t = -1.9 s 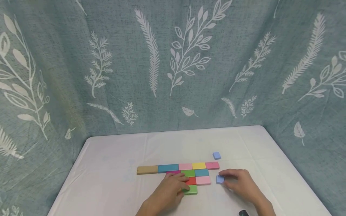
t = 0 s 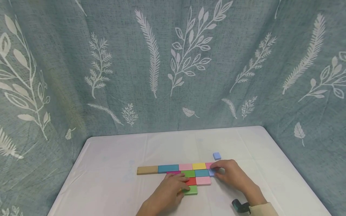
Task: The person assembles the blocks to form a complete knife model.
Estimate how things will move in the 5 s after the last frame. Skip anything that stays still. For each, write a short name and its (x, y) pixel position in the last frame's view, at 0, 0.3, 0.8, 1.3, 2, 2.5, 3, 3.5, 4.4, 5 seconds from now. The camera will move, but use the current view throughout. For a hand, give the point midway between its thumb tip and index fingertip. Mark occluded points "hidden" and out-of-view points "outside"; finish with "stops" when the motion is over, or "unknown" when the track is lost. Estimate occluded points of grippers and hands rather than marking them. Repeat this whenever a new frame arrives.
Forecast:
small light blue square block: (217, 156) (217, 156) (217, 156) (217, 155) (222, 157) (221, 172) (214, 183) (202, 189) stops
right hand: (204, 169) (204, 168) (211, 151) (209, 152) (215, 154) (214, 168) (206, 179) (195, 184) (192, 186) (193, 183)

